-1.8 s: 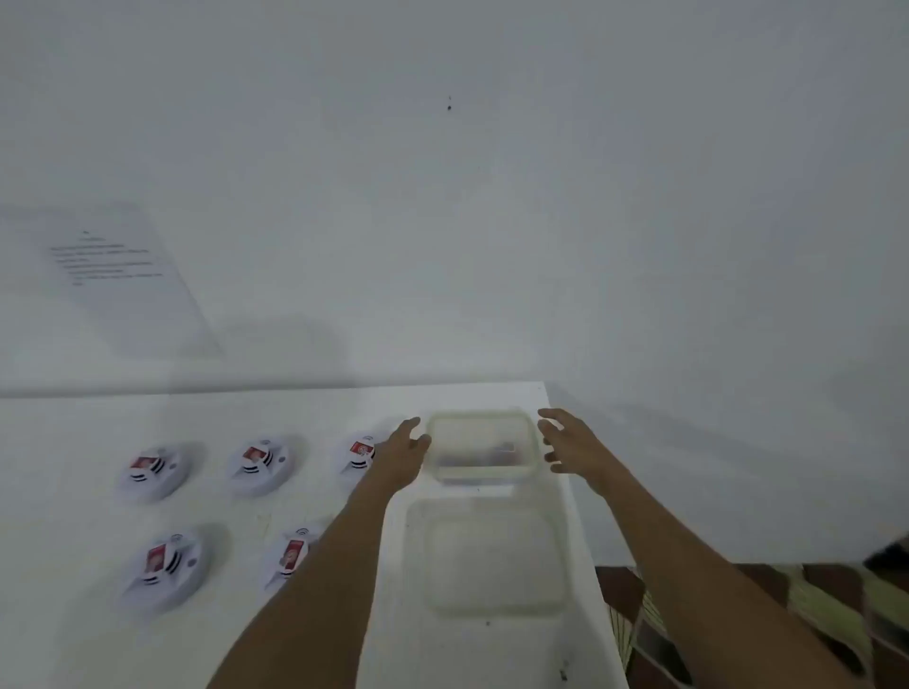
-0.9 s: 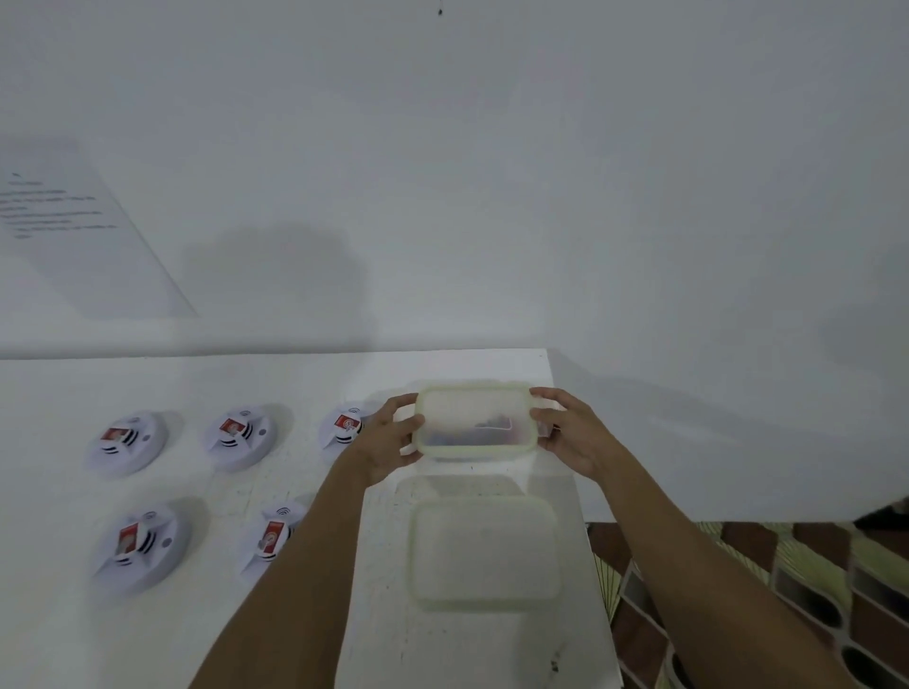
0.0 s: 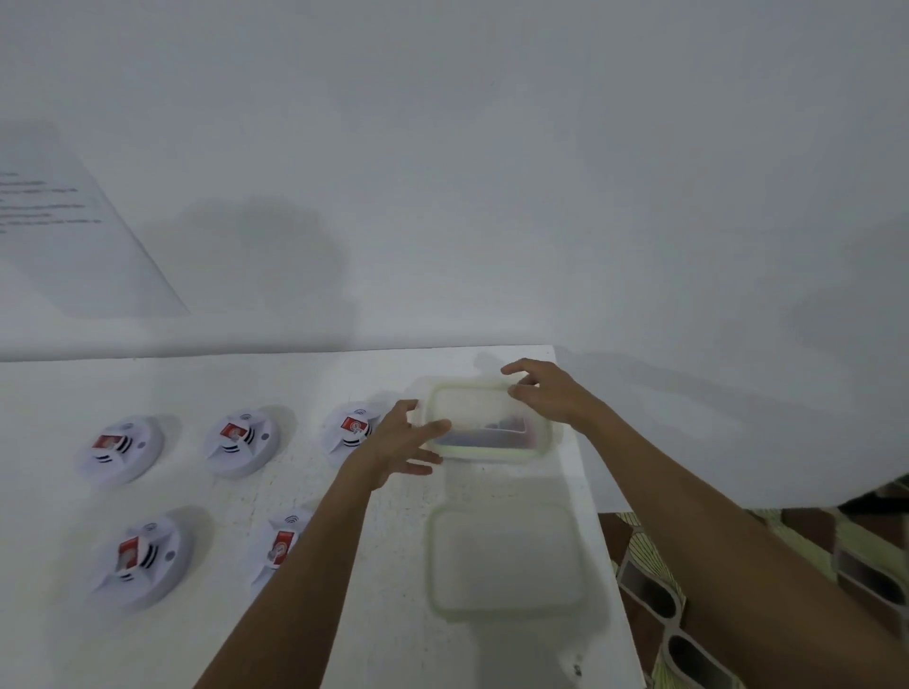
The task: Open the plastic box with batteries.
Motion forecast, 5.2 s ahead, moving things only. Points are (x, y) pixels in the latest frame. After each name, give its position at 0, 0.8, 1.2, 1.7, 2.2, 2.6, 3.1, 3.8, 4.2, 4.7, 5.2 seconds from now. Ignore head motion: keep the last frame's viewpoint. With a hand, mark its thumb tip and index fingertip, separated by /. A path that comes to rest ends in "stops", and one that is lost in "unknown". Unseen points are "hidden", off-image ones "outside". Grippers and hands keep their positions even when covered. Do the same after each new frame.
translucent green-rimmed lid: (487, 418) (487, 421) (487, 421) (484, 420) (489, 413) (490, 417) (491, 415) (483, 338) (482, 365) stops
left hand: (448, 420)/(424, 403) (459, 411)/(453, 381) (457, 407)/(449, 378) (450, 407)/(439, 380) (452, 410)/(434, 357) (441, 410)/(434, 388) (437, 412)/(432, 387) (442, 352)/(429, 324) (445, 379)/(431, 352) (437, 378)/(426, 354) (439, 472)/(437, 442)
right hand: (512, 386)/(501, 371) (519, 415)/(515, 385) (515, 415)/(513, 385) (514, 416)/(531, 390) (535, 422)/(533, 388) (538, 403)/(534, 378) (547, 402)/(543, 378) (531, 336)/(529, 314) (522, 372)/(525, 350) (537, 362)/(537, 344) (550, 462)/(540, 433)

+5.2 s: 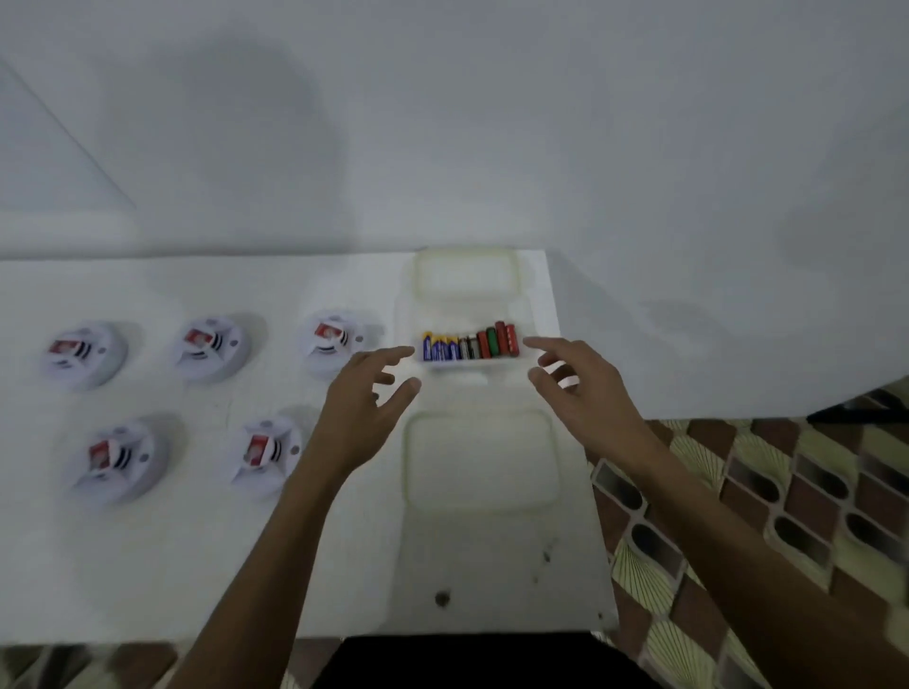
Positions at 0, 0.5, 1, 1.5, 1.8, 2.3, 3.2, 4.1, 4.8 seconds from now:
clear plastic box: (480, 463) (478, 472) (479, 471) (483, 493) (478, 504) (480, 498) (476, 491) (480, 471) (479, 462)
translucent green-rimmed lid: (480, 460) (478, 468) (479, 468) (483, 492) (477, 500) (480, 492) (476, 487) (480, 466) (476, 292)
left hand: (415, 380)/(413, 349) (418, 461)/(415, 424) (419, 463)/(414, 427) (427, 466)/(412, 403) (438, 459)/(422, 413) (442, 484)/(432, 421) (457, 436)/(456, 382) (431, 473)/(414, 413) (406, 297)/(392, 251)
right hand: (533, 370)/(524, 340) (545, 461)/(541, 422) (541, 466)/(536, 419) (519, 467)/(513, 427) (511, 485)/(512, 427) (522, 497)/(526, 430) (516, 514)/(526, 429) (543, 464)/(550, 414) (545, 292)/(548, 256)

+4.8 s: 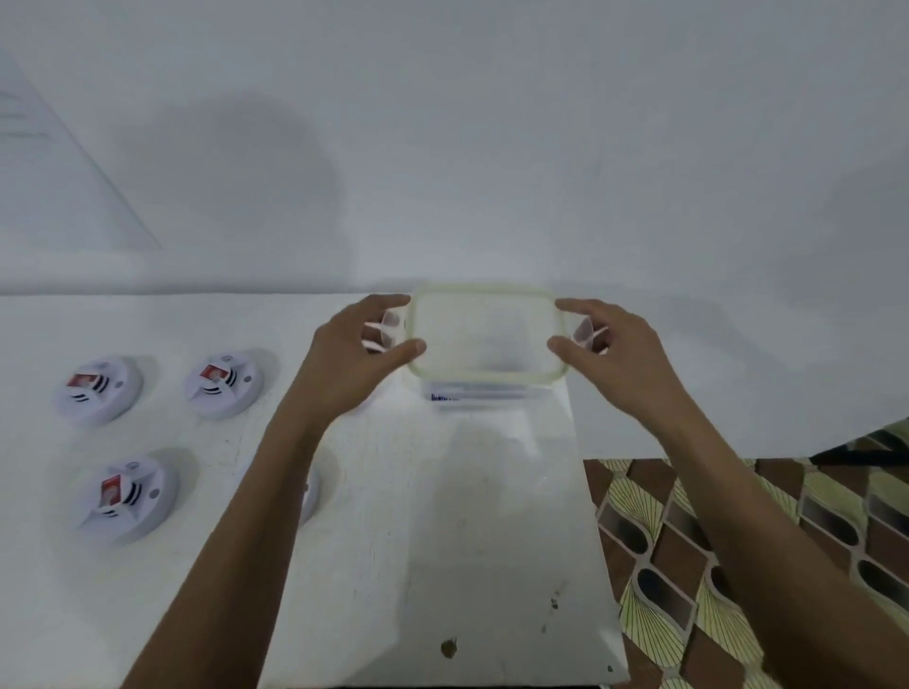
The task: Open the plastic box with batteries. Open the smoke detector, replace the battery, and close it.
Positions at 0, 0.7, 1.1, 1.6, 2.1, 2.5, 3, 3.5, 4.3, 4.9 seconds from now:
translucent green-rimmed lid: (486, 334) (476, 303) (476, 312) stops
white round smoke detector: (291, 490) (291, 490) (291, 490) (291, 490) (261, 497) (256, 498) (225, 490) (213, 485) (200, 487) (191, 476)
white mounting plate: hidden hidden hidden hidden hidden hidden (207, 500) (178, 496) (152, 495) (147, 484)
left hand: (421, 339)/(408, 296) (435, 308)/(425, 284) (429, 324)/(421, 298) (339, 385)/(329, 353) (277, 544)/(281, 451) (278, 541)/(279, 450) (255, 540)/(243, 436) (240, 552)/(238, 419) (230, 545)/(218, 422) (224, 525)/(219, 405)
right hand: (551, 337)/(554, 303) (516, 300)/(519, 280) (521, 312)/(528, 286) (445, 341)/(440, 312) (308, 482)/(304, 459) (307, 497)/(295, 472) (261, 481)/(255, 462) (250, 489)/(281, 443) (202, 494)/(275, 422) (178, 503)/(258, 426)

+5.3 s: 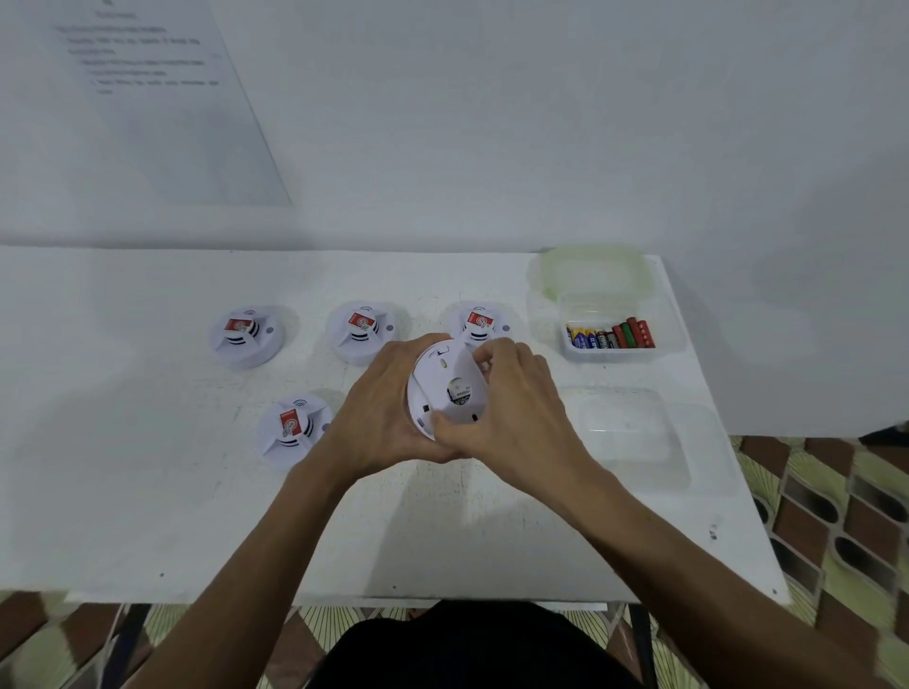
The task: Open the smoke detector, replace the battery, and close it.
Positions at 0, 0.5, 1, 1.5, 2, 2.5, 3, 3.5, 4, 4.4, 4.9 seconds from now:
white round smoke detector: (452, 391) (454, 393) (448, 387) (415, 374) (413, 375) (414, 373) (425, 365) (421, 356) (422, 362) (437, 356) (473, 359)
white mounting plate: (456, 388) (455, 391) (450, 387) (517, 383) (486, 433) (483, 443) stops
blue and yellow battery: hidden hidden hidden (426, 400) (424, 401) (427, 398) (436, 394) (431, 385) (437, 390) (545, 371) (604, 462)
black battery: hidden hidden hidden (420, 382) (417, 382) (420, 379) (432, 374) (427, 365) (430, 370) (447, 363) (498, 366)
left hand: (476, 434)/(458, 339) (475, 426)/(458, 336) (470, 414)/(450, 334) (436, 422)/(407, 327) (434, 425)/(405, 324) (439, 421)/(409, 322) (445, 419)/(418, 317) (444, 408)/(414, 304) (446, 405)/(420, 316) (459, 408)/(430, 306) (494, 415)/(466, 308)
right hand: (427, 413)/(472, 352) (427, 407)/(473, 343) (420, 404)/(462, 331) (520, 361)/(509, 365) (500, 414)/(507, 423) (457, 387)/(463, 385) (457, 380)/(456, 381) (443, 371)/(456, 368) (450, 374)/(463, 376) (555, 366)/(563, 361) (604, 443)/(602, 443)

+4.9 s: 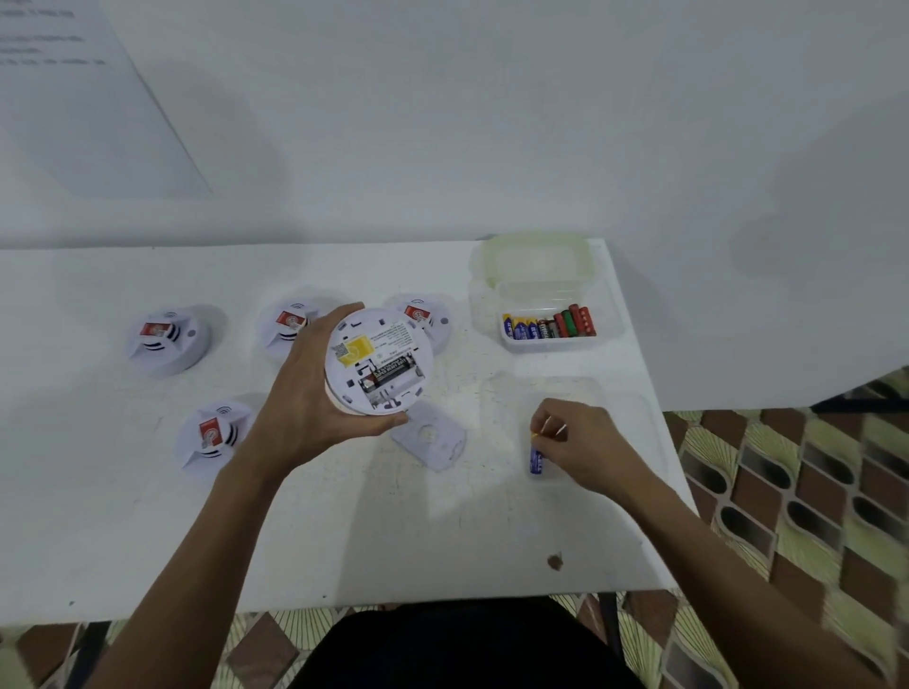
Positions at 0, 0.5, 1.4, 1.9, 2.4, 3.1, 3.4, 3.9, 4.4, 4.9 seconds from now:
white round smoke detector: (378, 362) (393, 365) (378, 367) (387, 363) (415, 366) (412, 355) (405, 353) (405, 349) (409, 349) (401, 350)
black battery: (386, 374) (402, 376) (405, 381) (499, 377) (546, 452) stops
blue and yellow battery: (508, 327) (508, 327) (508, 327) (508, 327) (508, 327) (508, 327) (509, 325) (516, 292) (430, 351) (415, 357)
left hand: (407, 419)/(372, 307) (420, 424)/(378, 310) (425, 403)/(404, 295) (412, 421)/(377, 310) (443, 424)/(414, 312) (443, 407)/(403, 303) (435, 398)/(396, 299) (433, 397)/(394, 297) (444, 396)/(409, 293) (439, 389)/(410, 287)
right hand: (538, 436)/(536, 437) (496, 385)/(485, 383) (403, 385)/(387, 385) (503, 380)/(505, 367) (541, 445)/(543, 437) (526, 316)/(521, 301) (515, 331)/(514, 320) (519, 290)/(519, 276) (440, 355)/(431, 339) (427, 361)/(397, 362)

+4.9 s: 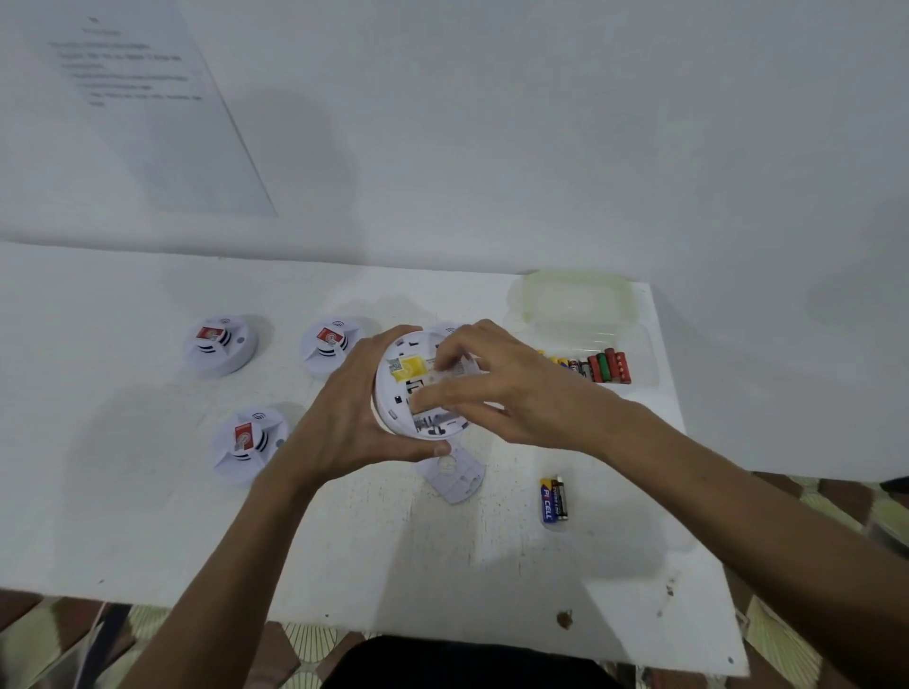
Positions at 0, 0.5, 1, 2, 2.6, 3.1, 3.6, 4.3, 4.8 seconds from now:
white round smoke detector: (423, 385) (416, 378) (428, 372) (424, 365) (425, 362) (423, 358) (391, 364) (340, 391) (329, 403)
white mounting plate: (452, 472) (452, 472) (452, 472) (452, 472) (452, 472) (452, 472) (452, 472) (438, 462) (435, 400)
blue and yellow battery: (438, 390) (423, 395) (437, 382) (432, 373) (435, 372) (431, 368) (396, 375) (339, 404) (323, 417)
blue and yellow battery: (546, 367) (546, 367) (546, 367) (547, 321) (453, 382) (437, 387) (405, 389) (349, 418) (335, 431)
left hand: (455, 428)/(439, 324) (442, 423)/(423, 317) (448, 427)/(421, 321) (442, 414)/(416, 316) (451, 404)/(416, 311) (449, 397)/(423, 296) (416, 405)/(393, 305) (358, 442)/(337, 340) (346, 451)/(329, 346)
right hand: (449, 396)/(421, 394) (451, 387)/(431, 378) (556, 338)/(541, 330) (550, 319)/(563, 314) (460, 377)/(474, 360) (453, 384)/(456, 376) (459, 388)/(457, 373) (429, 467)/(451, 449) (406, 397)/(433, 404)

